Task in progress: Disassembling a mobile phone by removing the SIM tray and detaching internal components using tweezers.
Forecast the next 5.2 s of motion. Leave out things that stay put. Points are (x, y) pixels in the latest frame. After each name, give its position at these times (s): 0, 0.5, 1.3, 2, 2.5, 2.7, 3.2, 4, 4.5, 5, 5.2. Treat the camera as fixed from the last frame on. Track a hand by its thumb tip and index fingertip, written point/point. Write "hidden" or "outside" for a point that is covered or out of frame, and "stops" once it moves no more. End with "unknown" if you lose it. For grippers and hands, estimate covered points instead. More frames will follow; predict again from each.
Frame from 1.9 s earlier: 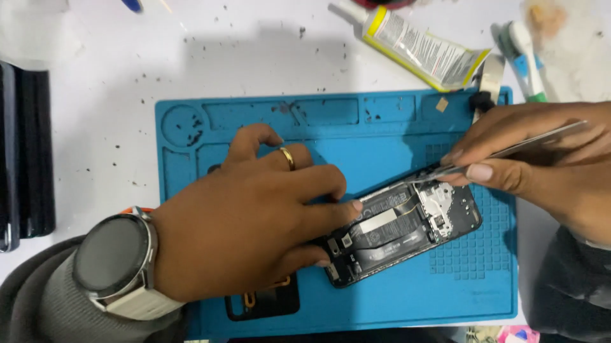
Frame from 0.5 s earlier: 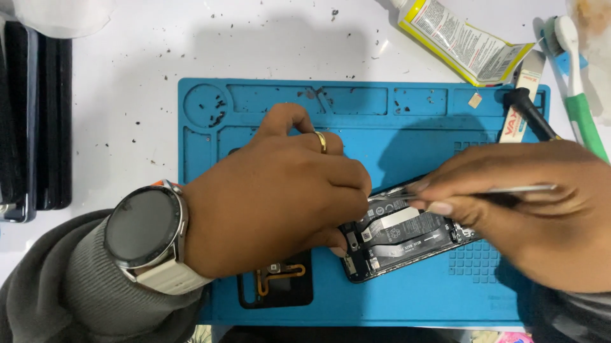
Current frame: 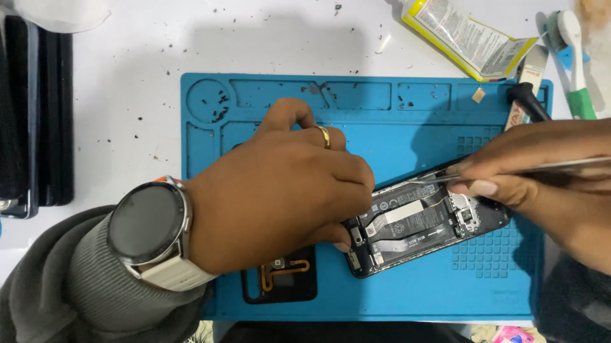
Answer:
metal tweezers: (511, 171) (503, 174) (509, 178) (462, 175) (448, 188) (447, 184) (426, 200) (443, 237) (443, 234) (458, 226) (424, 242)
left hand: (342, 246)/(324, 225) (342, 250)/(327, 224) (338, 252)/(324, 224) (337, 252)/(330, 217) (336, 250)/(324, 208) (336, 248)/(322, 204) (342, 247)/(311, 209) (337, 241)/(295, 209) stops
right hand: (477, 188)/(458, 182) (491, 183)/(462, 174) (450, 181)/(438, 179) (428, 181)/(426, 168) (406, 200)/(400, 182) (404, 191)/(404, 179) (388, 214)/(382, 197) (412, 236)/(394, 226) (414, 243)/(393, 226) (424, 229)/(403, 208) (395, 238)/(377, 230)

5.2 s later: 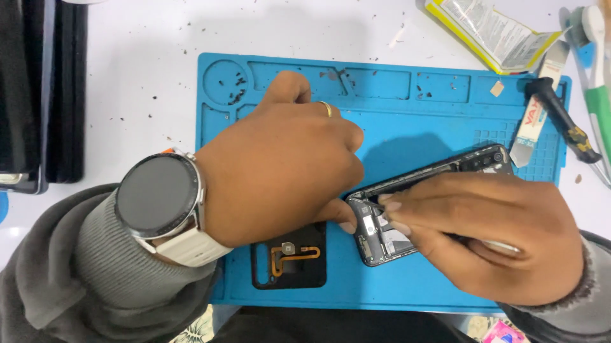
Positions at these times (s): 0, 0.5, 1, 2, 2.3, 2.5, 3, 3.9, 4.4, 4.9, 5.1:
metal tweezers: (444, 229) (446, 220) (447, 209) (527, 167) (520, 178) (503, 192) (503, 194) (507, 185) (505, 202) (489, 234) (464, 246)
right hand: (414, 224)/(395, 215) (413, 217)/(397, 208) (413, 212)/(397, 196) (471, 178)/(462, 166) (480, 186)/(451, 187) (481, 211)/(440, 181) (515, 207)/(449, 186) (478, 201)/(447, 184) (454, 206)/(431, 189) (444, 211)/(442, 204) (426, 208)/(428, 213)

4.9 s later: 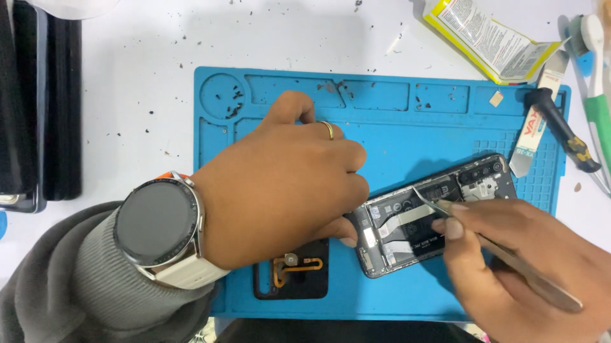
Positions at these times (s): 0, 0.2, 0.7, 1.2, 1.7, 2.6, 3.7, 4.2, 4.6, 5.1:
metal tweezers: (495, 249) (470, 262) (447, 262) (488, 251) (476, 242) (492, 242) (482, 246) (484, 250) (495, 246) (500, 244)
right hand: (450, 225)/(447, 217) (432, 223)/(434, 228) (413, 236)/(408, 236) (444, 219)/(455, 214) (432, 212)/(455, 232) (444, 205)/(468, 224) (439, 210)/(466, 226) (439, 214)/(463, 234) (452, 204)/(473, 231) (458, 204)/(488, 216)

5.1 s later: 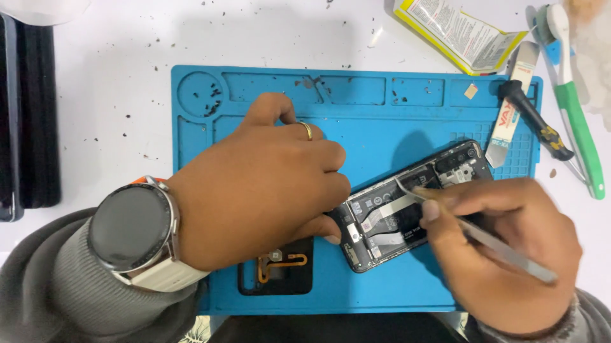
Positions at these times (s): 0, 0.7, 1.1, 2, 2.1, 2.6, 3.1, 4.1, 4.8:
metal tweezers: (474, 232) (460, 230) (549, 187) (507, 205) (471, 203) (496, 177) (478, 188) (471, 197) (473, 199)
left hand: (334, 240)/(305, 213) (335, 242)/(316, 207) (335, 241)/(379, 197) (336, 221)/(335, 212) (336, 220)/(329, 213) (332, 206)/(328, 213) (333, 222)/(330, 212) (329, 215)/(320, 212) (329, 217)/(321, 212)
right hand: (433, 195)/(461, 205) (417, 206)/(445, 197) (510, 184)/(529, 186) (509, 204)/(474, 195) (466, 225)/(438, 203) (446, 189)/(440, 193) (432, 192)/(443, 190) (432, 197)/(446, 198) (430, 199)/(440, 206)

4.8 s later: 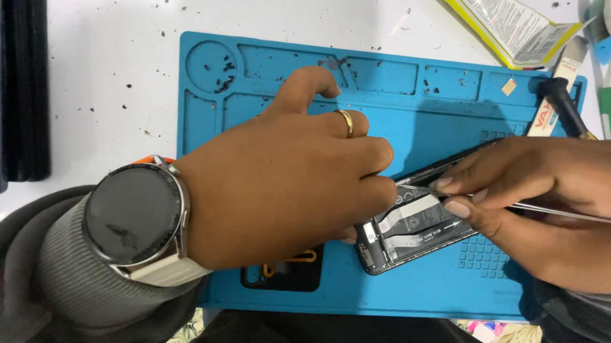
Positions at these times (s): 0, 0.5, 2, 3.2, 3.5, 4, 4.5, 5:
metal tweezers: (506, 203) (505, 203) (507, 165) (485, 144) (475, 149) stops
opened smartphone with exposed battery: (438, 205) (437, 205) (451, 195) stops
left hand: (344, 211)/(337, 205) (347, 217)/(347, 203) (324, 150)/(321, 183) (371, 207)/(331, 194) (370, 215)/(335, 189) (366, 207)/(330, 197) (339, 166)/(325, 205) (356, 179)/(329, 200)
right hand: (456, 200)/(467, 208) (455, 203)/(456, 204) (461, 163)/(485, 140) (442, 140)/(439, 148) (431, 156)/(436, 152) (432, 151)/(431, 150) (435, 151)/(435, 146) (437, 154)/(437, 149)

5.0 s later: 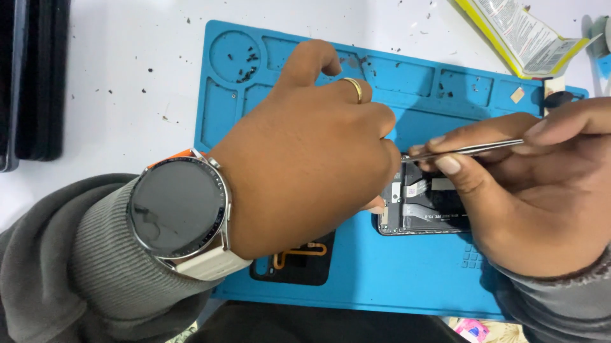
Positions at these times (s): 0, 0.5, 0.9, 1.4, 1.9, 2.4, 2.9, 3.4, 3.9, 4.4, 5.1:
metal tweezers: (479, 149) (478, 146) (481, 145) (477, 146) (470, 164) (470, 162) (475, 157) (482, 151) (485, 147) (475, 167) (485, 145)
left hand: (365, 177)/(339, 196) (353, 167)/(334, 204) (365, 178)/(338, 194) (362, 174)/(337, 196) (359, 183)/(338, 198) (378, 250)/(363, 186) (381, 231)/(364, 186) (379, 224)/(366, 180) stops
right hand: (446, 155)/(445, 150) (443, 155)/(446, 146) (442, 157)/(445, 143) (441, 154)/(446, 145) (439, 173)/(437, 161) (435, 172)/(434, 157) (442, 164)/(446, 151) (446, 154)/(443, 151) (448, 151)/(446, 147) (450, 179)/(472, 147) (447, 158)/(477, 141)

